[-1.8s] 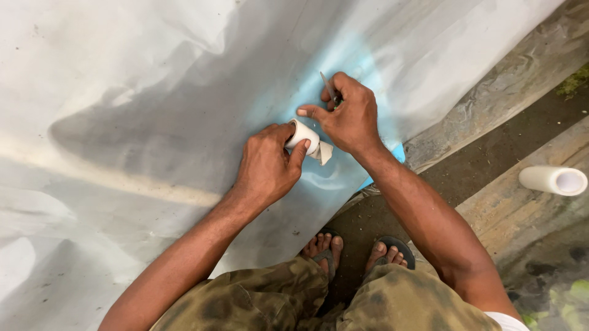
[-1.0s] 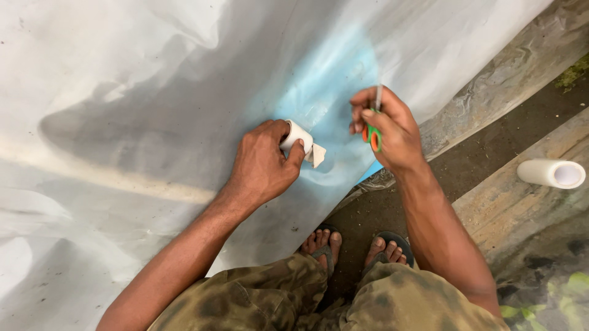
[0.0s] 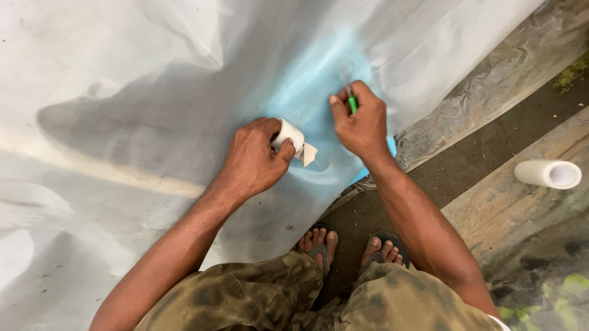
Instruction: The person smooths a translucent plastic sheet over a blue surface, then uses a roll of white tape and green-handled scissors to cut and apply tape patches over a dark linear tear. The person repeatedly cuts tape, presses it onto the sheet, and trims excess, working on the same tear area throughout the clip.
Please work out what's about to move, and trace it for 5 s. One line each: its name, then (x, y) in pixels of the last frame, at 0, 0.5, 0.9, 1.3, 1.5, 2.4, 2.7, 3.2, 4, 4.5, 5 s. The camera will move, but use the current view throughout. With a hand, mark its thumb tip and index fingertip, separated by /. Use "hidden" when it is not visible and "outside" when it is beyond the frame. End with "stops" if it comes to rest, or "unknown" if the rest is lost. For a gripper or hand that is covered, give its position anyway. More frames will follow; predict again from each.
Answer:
white tape roll with paper-stuffed core: (289, 137) (287, 139) (289, 139) (288, 140) (288, 140) (288, 140) (286, 151) (277, 179) (276, 180) (276, 177) (275, 176)
green-handled scissors: (352, 99) (350, 153) (339, 161) (335, 153) (334, 153) (320, 143) (323, 123) (340, 114) (316, 96) (333, 107) (326, 99)
left hand: (287, 143)/(281, 135) (289, 140)/(280, 137) (287, 143)/(281, 141) (284, 143)/(279, 137) (283, 143)/(279, 138) (282, 143)/(278, 139) (283, 149)/(280, 148) (286, 174)/(285, 157) (281, 176)/(276, 172) (282, 173)/(280, 158) (284, 170)/(278, 163)
right hand: (330, 100)/(340, 104) (343, 163)/(329, 145) (344, 173)/(330, 159) (344, 168)/(330, 157) (344, 167)/(330, 158) (328, 157)/(316, 146) (327, 133)/(315, 120) (308, 109)/(334, 131) (282, 108)/(317, 123) (298, 123)/(331, 135) (299, 109)/(329, 122)

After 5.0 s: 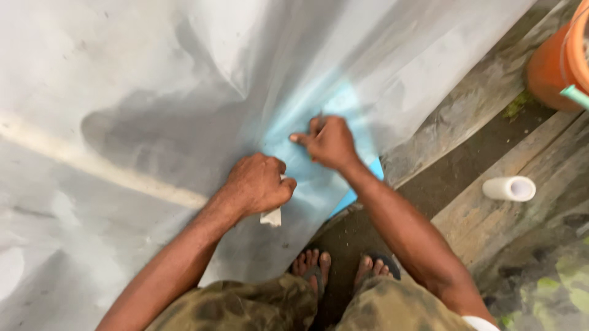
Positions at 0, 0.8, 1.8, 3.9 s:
white tape roll with paper-stuffed core: (274, 192) (283, 194) (348, 168) (127, 220)
green-handled scissors: (320, 123) (367, 167) (388, 210) (367, 187)
left hand: (283, 186)/(276, 181) (291, 177)/(282, 182) (344, 163)/(342, 162) (113, 231)/(126, 225)
right hand: (295, 132)/(324, 143) (365, 142)/(366, 128) (382, 194)/(378, 197) (372, 193)/(364, 160)

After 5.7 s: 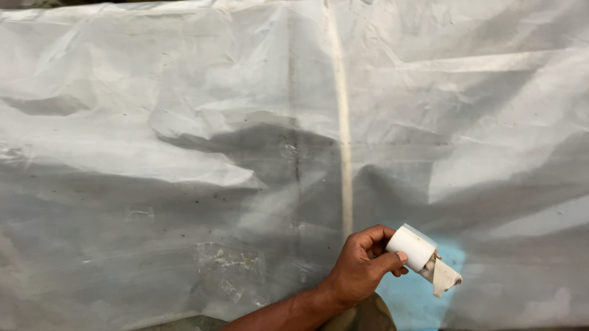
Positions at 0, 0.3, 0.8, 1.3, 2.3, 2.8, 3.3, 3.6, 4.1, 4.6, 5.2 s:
white tape roll with paper-stuffed core: (412, 248) (408, 253) (393, 258) (383, 258) (412, 254) (320, 221) (449, 247) (488, 269) (480, 297) outside outside
blue plastic board: (419, 290) (412, 295) (401, 292) (399, 306) (456, 316) (449, 312) (441, 309) (430, 299) stops
left hand: (404, 255)/(408, 246) (406, 262)/(409, 248) (400, 264)/(403, 253) (389, 261)/(393, 252) (419, 268)/(420, 250) (326, 238)/(324, 221) (436, 258)/(437, 246) (468, 269)/(478, 265) (466, 292)/(475, 288) (425, 287)/(426, 282) (404, 321)/(403, 301)
right hand: (416, 316)/(428, 308) outside outside outside outside unknown

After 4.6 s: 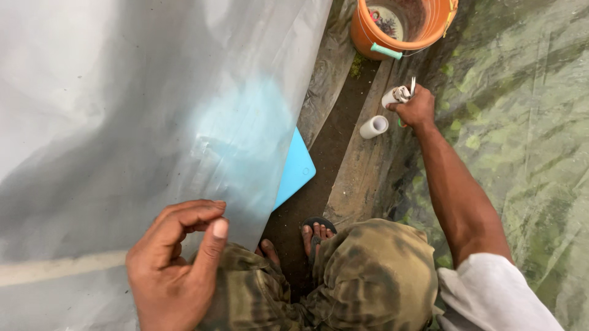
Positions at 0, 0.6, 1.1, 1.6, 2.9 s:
white tape roll with paper-stuffed core: (395, 97) (381, 105) (374, 105) stops
green-handled scissors: (408, 101) (393, 103) (396, 117) (319, 178) hidden
left hand: (225, 222)/(221, 213) (255, 239)/(238, 219) (269, 217)/(255, 205) (238, 195)/(229, 186) outside
right hand: (386, 106)/(399, 94) (388, 114)/(387, 97) (381, 124)/(384, 125) (307, 176)/(310, 174) outside/(243, 285)

